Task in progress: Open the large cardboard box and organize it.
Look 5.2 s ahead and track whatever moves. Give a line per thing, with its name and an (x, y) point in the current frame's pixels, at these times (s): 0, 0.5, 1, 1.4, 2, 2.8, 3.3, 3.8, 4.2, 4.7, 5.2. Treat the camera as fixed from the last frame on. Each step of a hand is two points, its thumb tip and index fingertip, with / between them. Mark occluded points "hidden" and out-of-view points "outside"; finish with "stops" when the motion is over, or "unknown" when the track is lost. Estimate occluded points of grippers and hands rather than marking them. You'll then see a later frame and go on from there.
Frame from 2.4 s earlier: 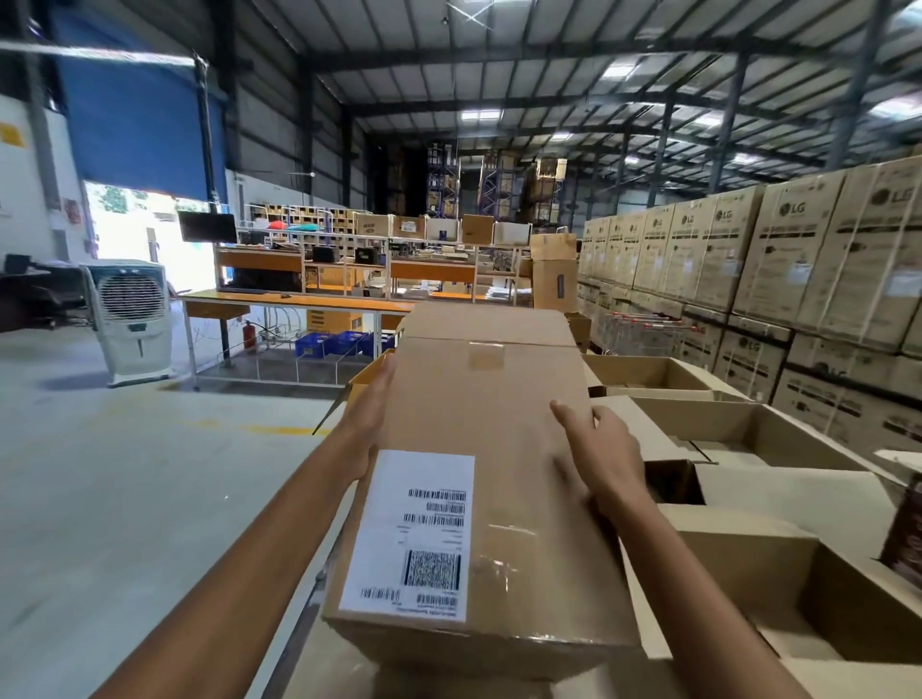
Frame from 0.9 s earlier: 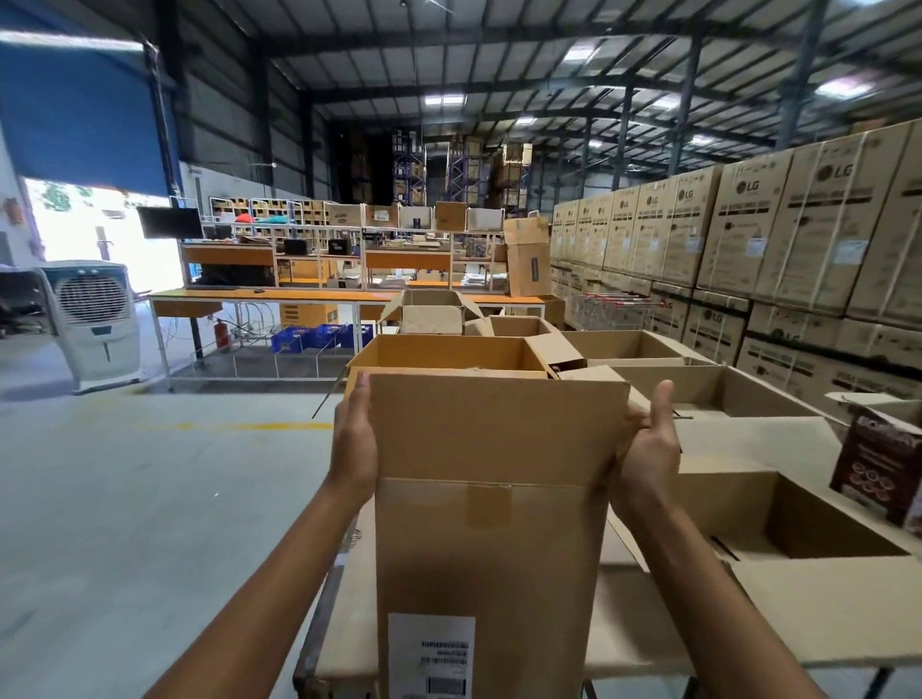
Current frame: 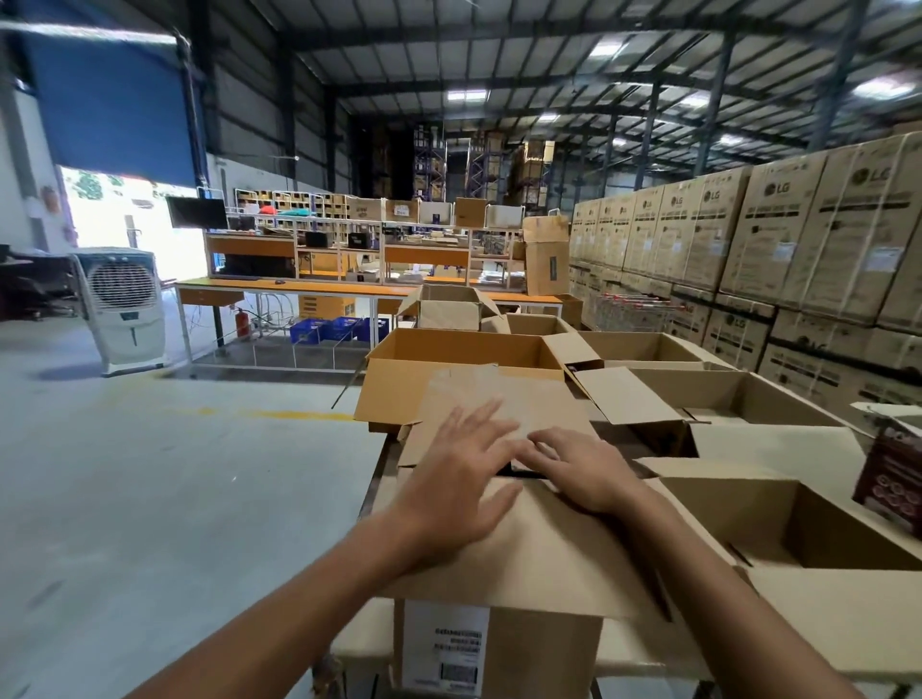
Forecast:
tall brown cardboard box with white label: (497, 540) (498, 534) (483, 523) (485, 525) (500, 522) (495, 509) (480, 481) (471, 498) (476, 503) (491, 518) (490, 503)
left hand: (526, 483)/(537, 441) (528, 426)/(526, 428) (432, 430)/(424, 432) (431, 445)/(423, 441) (442, 433)/(437, 430) (455, 409)/(452, 368) (468, 327)/(446, 312) (454, 364)/(439, 382) (461, 377)/(441, 361) (450, 434)/(430, 429) (461, 455)/(424, 420)
right hand: (514, 445)/(528, 438) (520, 452)/(528, 429) (511, 451)/(528, 435) (502, 453)/(504, 442) (644, 424)/(668, 423) (556, 418)/(566, 379) (555, 340)/(569, 311) (533, 389)/(538, 390) (530, 391)/(535, 378) (556, 437)/(573, 451) (553, 488)/(567, 472)

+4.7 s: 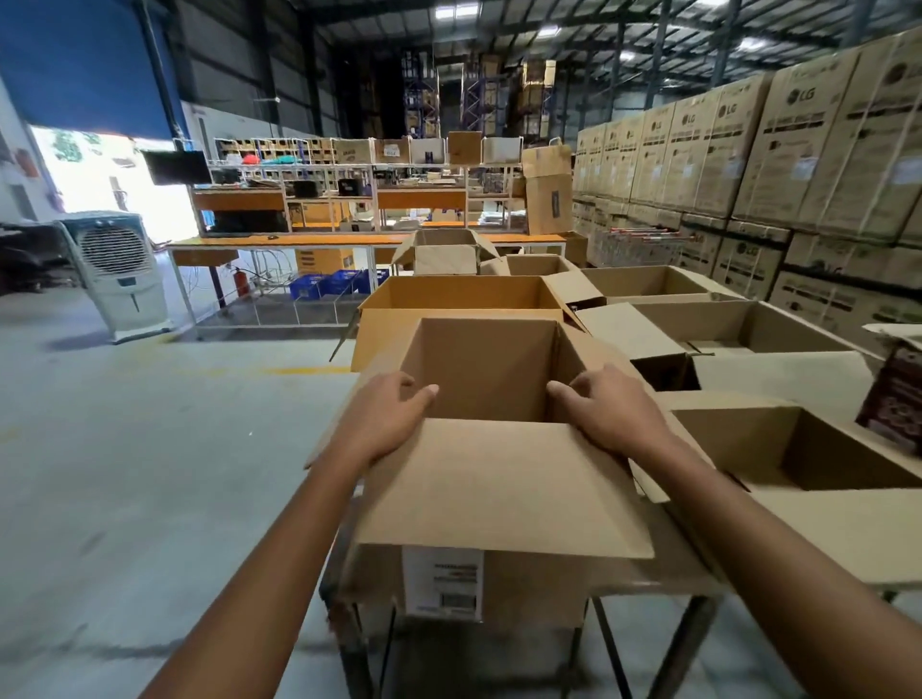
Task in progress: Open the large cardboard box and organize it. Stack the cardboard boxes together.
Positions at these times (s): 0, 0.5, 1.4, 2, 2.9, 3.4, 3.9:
tall brown cardboard box with white label: (493, 461) (489, 447) (486, 481) stops
left hand: (434, 383)/(415, 379) (442, 404)/(404, 369) outside outside (212, 367)/(215, 353) (280, 304)/(287, 293) (367, 255)/(375, 249)
right hand: (545, 380)/(565, 394) (539, 432)/(556, 415) outside (55, 615)/(120, 564) (239, 375)/(264, 360) (298, 310)/(315, 297) (369, 267)/(381, 263)

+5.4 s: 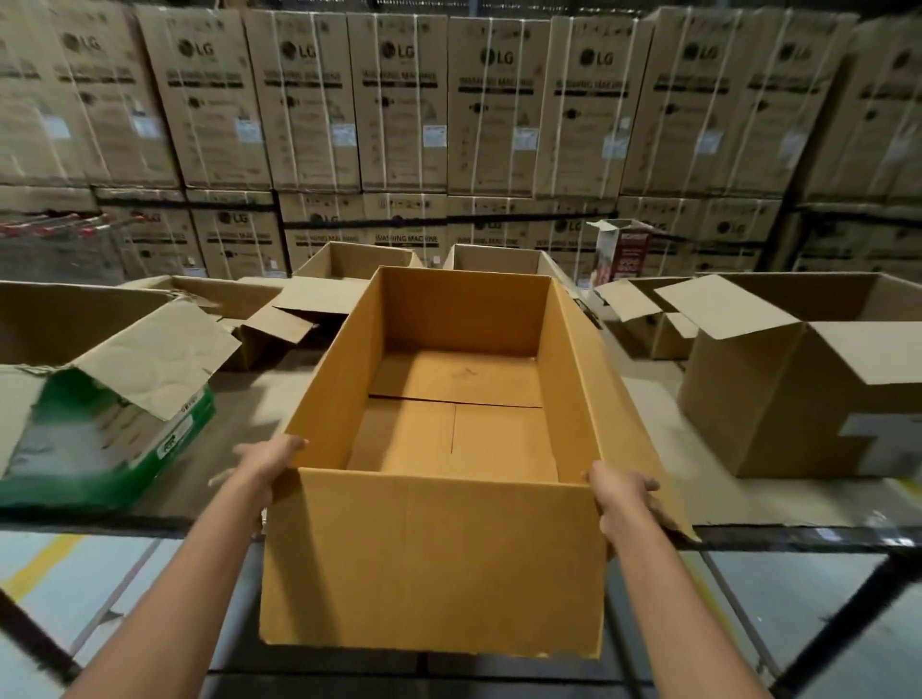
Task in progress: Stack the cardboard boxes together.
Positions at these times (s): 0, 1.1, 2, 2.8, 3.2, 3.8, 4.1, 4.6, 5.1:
large orange-yellow cardboard box: (454, 447) (464, 416) (462, 420) (427, 239) stops
left hand: (306, 442)/(264, 456) (400, 426)/(377, 389) (412, 461)/(387, 416) outside outside outside outside outside outside
right hand: (587, 479)/(659, 487) (522, 447)/(534, 423) (512, 488)/(531, 431) outside/(204, 612) outside outside outside outside outside

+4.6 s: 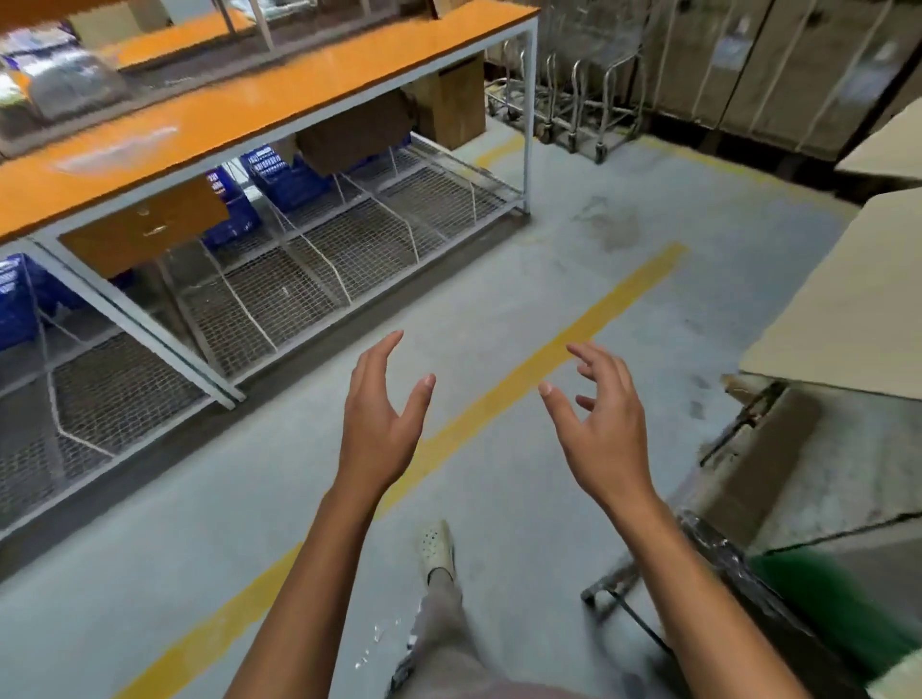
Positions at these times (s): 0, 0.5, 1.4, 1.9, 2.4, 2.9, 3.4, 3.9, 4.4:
left hand: (426, 375)/(403, 331) (515, 183)/(517, 159) (740, 45)/(748, 31) outside outside outside outside outside outside
right hand: (549, 383)/(566, 345) (586, 208)/(611, 193) (780, 66)/(797, 65) (868, 12)/(887, 5) outside outside outside outside outside

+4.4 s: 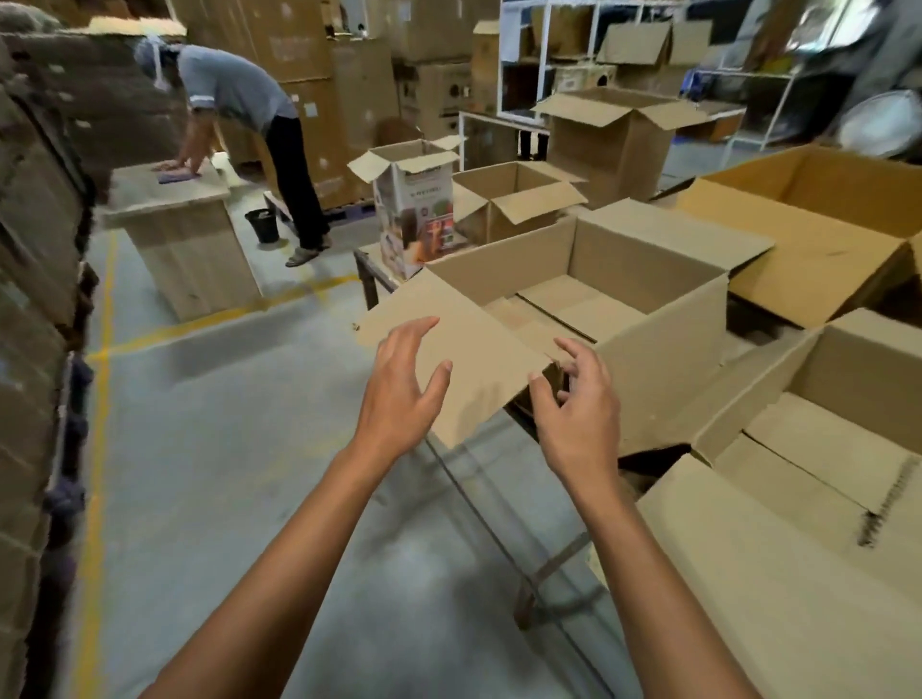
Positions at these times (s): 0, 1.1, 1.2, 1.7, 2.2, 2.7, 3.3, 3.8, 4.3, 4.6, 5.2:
wide shallow brown cardboard box: (576, 317) (551, 318) (549, 321) (545, 322) (531, 317) (527, 284) (668, 240) outside hidden hidden hidden
left hand: (445, 361)/(435, 322) (448, 267)/(441, 264) (449, 266)/(440, 265) (438, 268)/(438, 253) (409, 295)/(418, 301) (395, 270)/(408, 268) (449, 209)/(462, 216) (637, 459)/(657, 453) unknown
right hand: (536, 371)/(554, 335) (565, 334)/(619, 315) (565, 330)/(616, 313) (543, 349)/(577, 393) (491, 393)/(496, 400) (476, 355)/(475, 353) (532, 399)/(487, 420) unknown

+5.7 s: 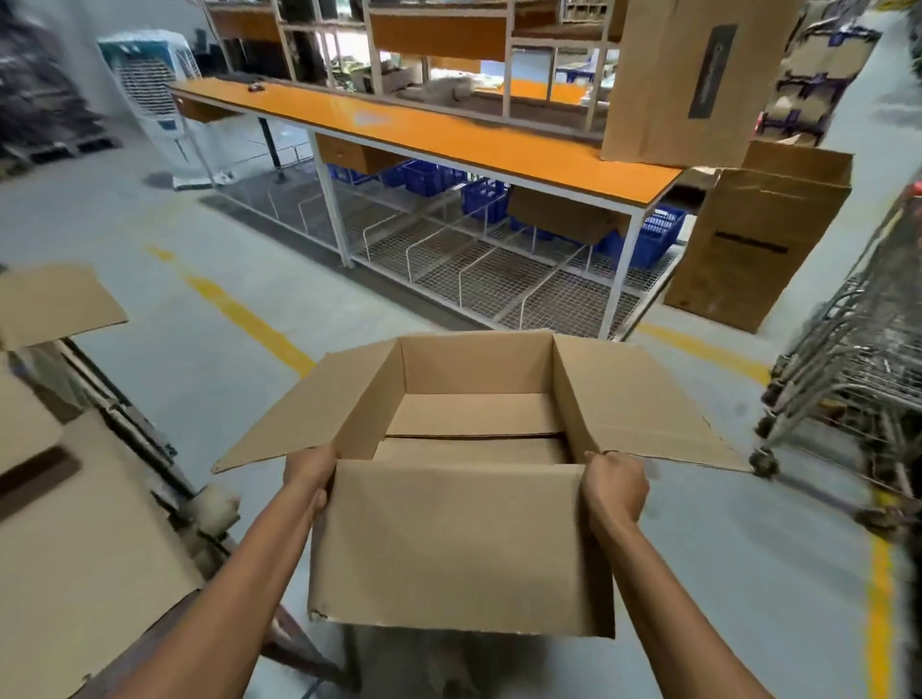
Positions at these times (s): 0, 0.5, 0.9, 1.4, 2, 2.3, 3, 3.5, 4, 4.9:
wide shallow brown cardboard box: (471, 454) (380, 323) (320, 266) (269, 204) (169, 182) (117, 171) (1, 169) outside outside outside
left hand: (338, 460)/(341, 456) (287, 348)/(287, 353) (233, 295)/(238, 309) (188, 225)/(193, 239) (96, 207)/(110, 212) (48, 202)/(62, 205) outside outside outside outside
right hand: (594, 460)/(589, 473) (461, 277)/(462, 301) (383, 221)/(386, 241) (319, 170)/(326, 183) (218, 155)/(220, 165) (165, 147)/(170, 154) (28, 143)/(43, 152) outside outside outside

